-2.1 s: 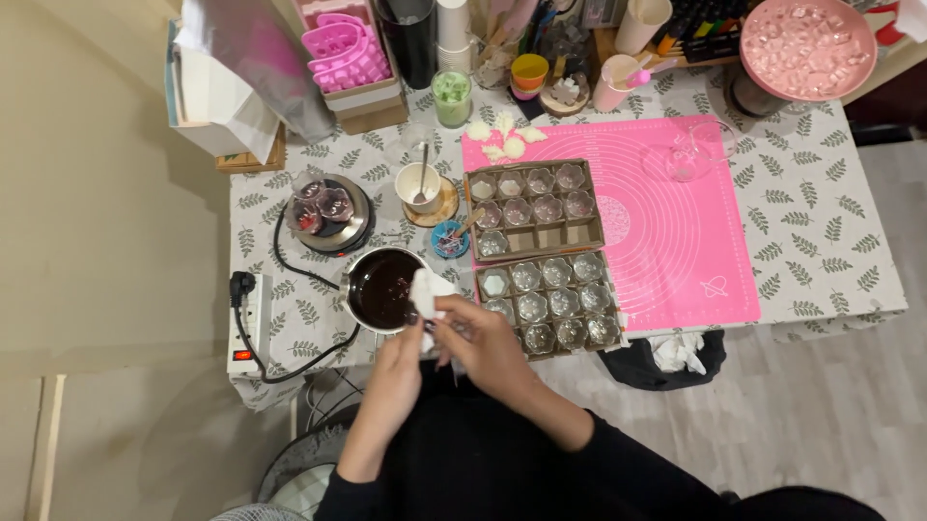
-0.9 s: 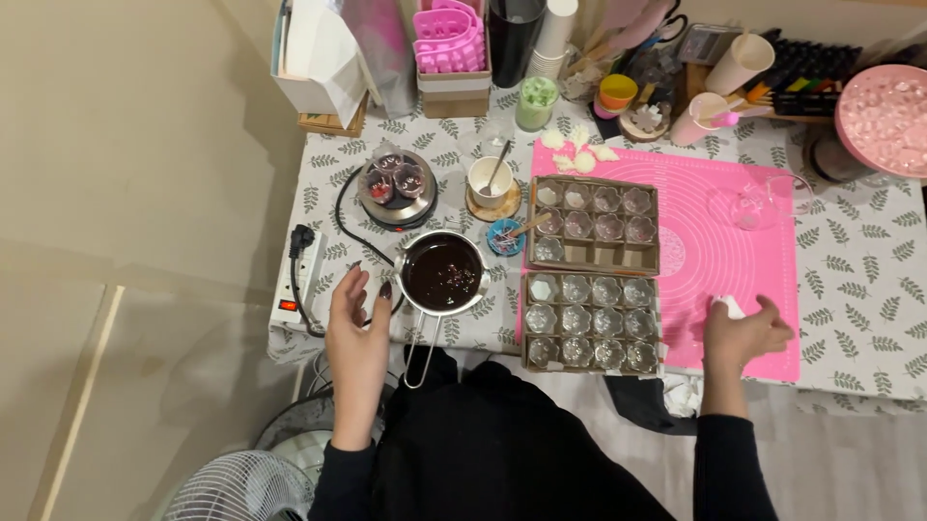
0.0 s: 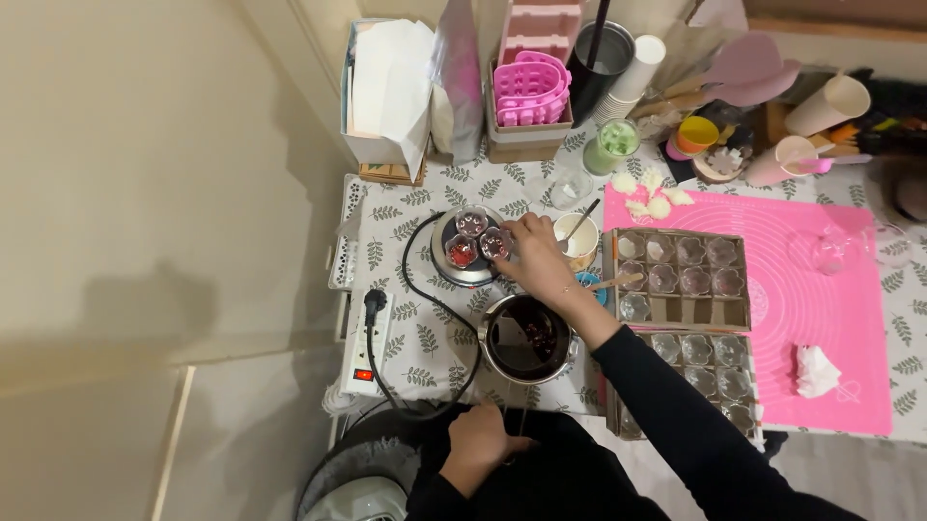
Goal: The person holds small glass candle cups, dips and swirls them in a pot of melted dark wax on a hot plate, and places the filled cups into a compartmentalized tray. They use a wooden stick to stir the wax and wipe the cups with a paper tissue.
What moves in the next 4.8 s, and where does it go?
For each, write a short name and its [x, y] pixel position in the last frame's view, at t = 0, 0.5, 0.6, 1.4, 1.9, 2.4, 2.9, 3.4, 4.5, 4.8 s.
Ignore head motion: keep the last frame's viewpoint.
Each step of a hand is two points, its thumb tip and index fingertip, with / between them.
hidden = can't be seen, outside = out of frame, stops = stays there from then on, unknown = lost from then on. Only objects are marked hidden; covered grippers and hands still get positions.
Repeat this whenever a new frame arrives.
white paper tissue sheet: [391, 80] [391, 80] [391, 80] [399, 83] [491, 216] [586, 250] [598, 254] [608, 335] [608, 290] [599, 242]
small glass candle cup: [495, 243] [496, 243] [496, 243] [498, 241] [548, 242] [577, 296] [589, 302] [607, 309] [625, 270] [598, 288]
left hand: [529, 446]/[487, 421] [512, 448]/[484, 423] [490, 402]/[472, 383] [405, 129]/[403, 138] [453, 238]/[500, 207] [555, 273]/[583, 268] [565, 264]/[587, 259] [582, 279]/[609, 275] [599, 272]/[608, 241] [576, 263]/[600, 255]
right hand: [499, 261]/[504, 225] [501, 262]/[506, 224] [502, 261]/[504, 222] [502, 262]/[509, 224] [554, 271]/[572, 218] [608, 342]/[599, 277] [616, 350]/[610, 289] [642, 350]/[623, 295] [631, 303]/[645, 254] [619, 330]/[626, 279]

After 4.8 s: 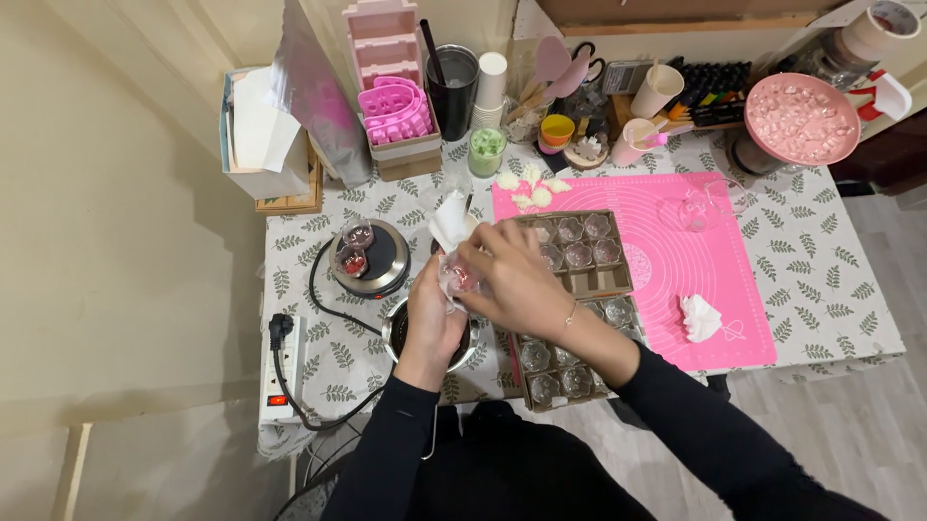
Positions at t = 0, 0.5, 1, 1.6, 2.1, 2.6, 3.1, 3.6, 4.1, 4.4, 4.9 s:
white paper tissue sheet: [453, 232] [474, 300] [455, 304] [484, 309] [506, 336] [504, 327] [499, 335] [503, 350] [498, 354] [491, 350] [428, 371]
small glass candle cup: [462, 272] [475, 260] [473, 266] [481, 270] [488, 282] [487, 281] [480, 280] [485, 293] [492, 297] [482, 301] [396, 338]
left hand: [436, 253]/[458, 242] [445, 270]/[469, 254] [440, 275]/[451, 266] [454, 279]/[470, 257] [460, 277]/[496, 268] [451, 277]/[486, 257] [448, 275]/[489, 261] [453, 280]/[501, 273] [470, 274]/[508, 277] [454, 282]/[497, 283] [375, 320]/[406, 309]
right hand: [464, 299]/[461, 254] [479, 289]/[472, 239] [476, 292]/[477, 239] [479, 298]/[487, 253] [496, 312]/[483, 256] [487, 309]/[486, 254] [482, 305]/[481, 249] [489, 318]/[495, 268] [492, 320]/[508, 274] [482, 321]/[503, 279] [518, 265]/[511, 250]

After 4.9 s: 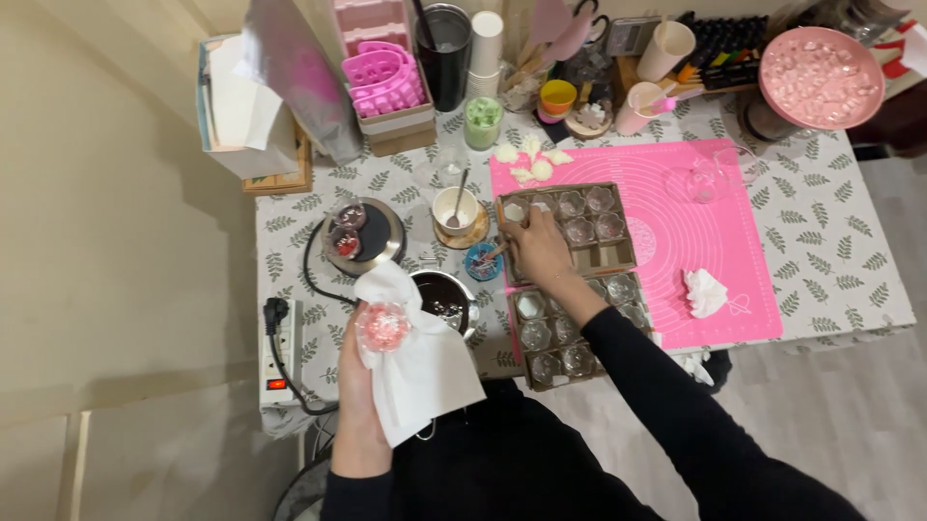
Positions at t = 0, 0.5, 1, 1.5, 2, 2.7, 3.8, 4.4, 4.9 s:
white paper tissue sheet: [417, 359] [410, 358] [445, 347] [451, 343] [452, 341] [375, 340] [381, 352] [458, 361] [479, 375]
small glass candle cup: [382, 326] [384, 320] [423, 306] [431, 305] [431, 300] [328, 326] [338, 334] [442, 308] [473, 319]
wooden stir stick: [497, 250] [507, 253] [446, 314] [450, 302] [452, 298] [491, 276] [496, 264] stops
left hand: [359, 308]/[392, 296] [362, 298]/[393, 290] [400, 288]/[435, 288] [409, 290]/[440, 294] [410, 283]/[455, 289] [302, 315]/[343, 293] [318, 318]/[351, 305] [416, 285]/[456, 279] [463, 299]/[481, 307]
right hand: [511, 243]/[504, 227] [527, 249]/[524, 242] [474, 318]/[460, 304] [473, 310]/[462, 304] [486, 310]/[475, 307] [528, 288]/[518, 274] [515, 275]/[518, 268] [449, 344]/[452, 277] [476, 343]/[472, 298]

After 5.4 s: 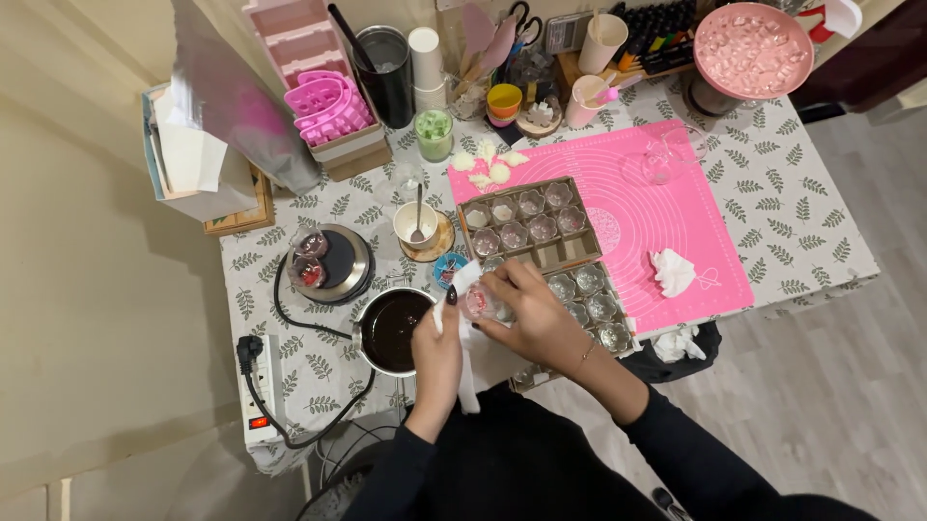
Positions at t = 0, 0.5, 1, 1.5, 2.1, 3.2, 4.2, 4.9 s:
white paper tissue sheet: [461, 333] [524, 353] [527, 335] [402, 325] [369, 337] [219, 384] [267, 317] [416, 369]
small glass candle cup: [479, 301] [506, 312] [566, 261] [547, 234] [523, 262] stops
small glass candle cup: [310, 245] [310, 245] [310, 245] [310, 245] [310, 245] [311, 240] [274, 277] [373, 319]
left hand: [449, 306]/[460, 314] [475, 292]/[501, 292] [477, 304]/[498, 295] [336, 326]/[359, 296] [300, 340]/[326, 312] [135, 418]/[169, 374] [194, 339]/[253, 278] [346, 305]/[382, 290]
right hand: [482, 325]/[482, 279] [507, 343]/[493, 302] [588, 287]/[558, 227] [541, 253]/[539, 230] [542, 281]/[539, 251] [331, 247]/[288, 223] [297, 292]/[279, 242] [384, 362]/[341, 318]

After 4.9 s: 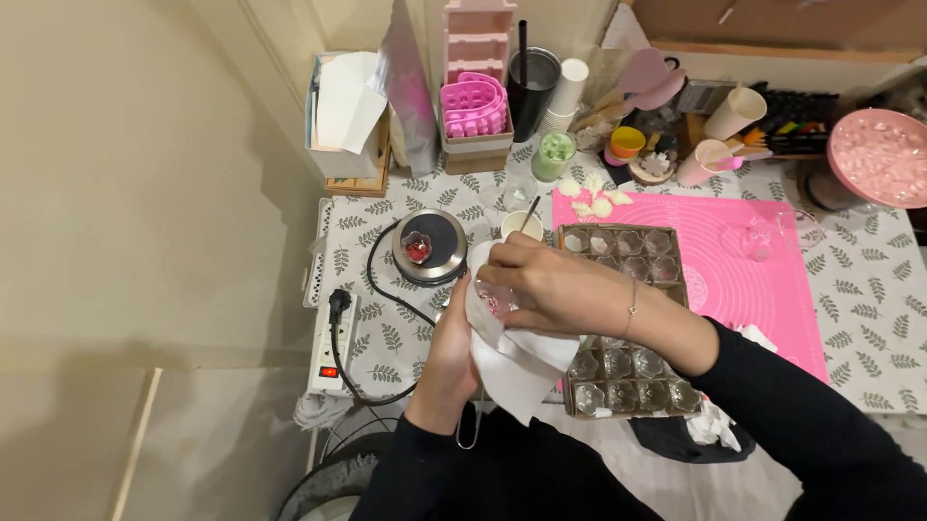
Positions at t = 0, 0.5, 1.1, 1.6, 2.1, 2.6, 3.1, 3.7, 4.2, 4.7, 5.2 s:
white paper tissue sheet: [510, 355] [523, 367] [528, 351] [533, 331] [535, 325] [536, 317] [542, 315] [542, 332] [549, 344] [537, 378] [488, 310]
small glass candle cup: [494, 295] [502, 314] [521, 310] [504, 294] [513, 298] [541, 303] [542, 305] [537, 304] [550, 315] [564, 338] [656, 281]
left hand: [462, 279]/[497, 275] [470, 293]/[492, 284] [491, 303]/[512, 289] [484, 286]/[517, 269] [488, 282]/[524, 268] [496, 288]/[529, 275] [505, 293]/[543, 279] [513, 288]/[550, 283] [518, 295]/[548, 293] [534, 312]/[553, 323] [469, 287]/[472, 278]
right hand: [509, 332]/[483, 282] [515, 345]/[495, 293] [543, 342]/[519, 291] [564, 327]/[551, 259] [566, 318]/[542, 306] [558, 314]/[557, 304] [570, 306]/[577, 303] [560, 329]/[572, 313] [557, 342]/[565, 288] [569, 367]/[570, 319] [651, 296]/[662, 267]

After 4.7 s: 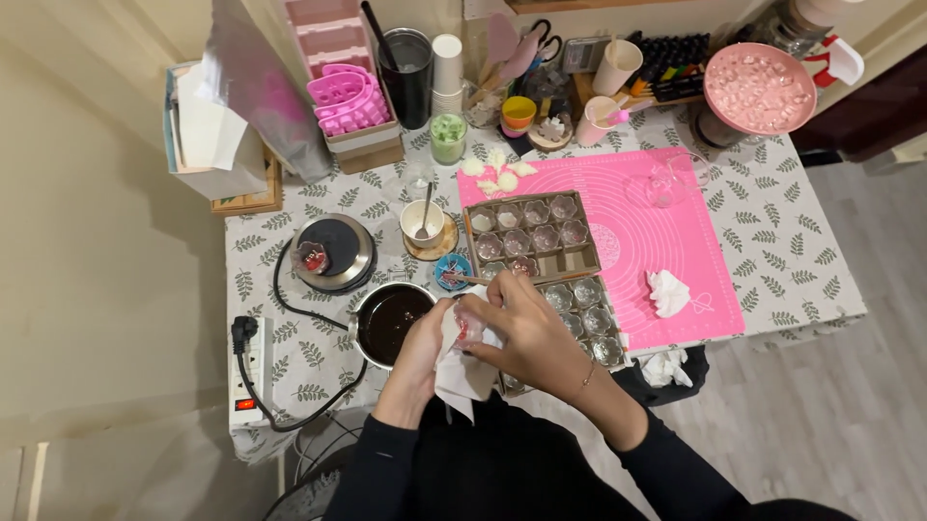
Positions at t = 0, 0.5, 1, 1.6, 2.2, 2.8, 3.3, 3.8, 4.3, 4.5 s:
white paper tissue sheet: [461, 365] [393, 309] [338, 328] [246, 403] [215, 380] [227, 365] [225, 359] [232, 356] [241, 353] [241, 348]
small glass candle cup: [469, 323] [567, 242] [543, 256] stops
left hand: [447, 299]/[469, 306] [366, 290]/[372, 279] [301, 309]/[318, 296] [169, 416]/[196, 377] [144, 387]/[178, 355] [159, 372]/[193, 344] [159, 358]/[191, 331] [169, 355]/[204, 330] [179, 350]/[214, 327] [180, 346]/[216, 322]
right hand: [471, 353]/[462, 304] [568, 257]/[574, 226] [559, 266]/[565, 240] [344, 274]/[332, 237] [325, 250]/[312, 243] [331, 248]/[325, 241] [327, 250]/[323, 245] [321, 245]/[318, 240] [328, 244]/[325, 238] [329, 243]/[327, 238]

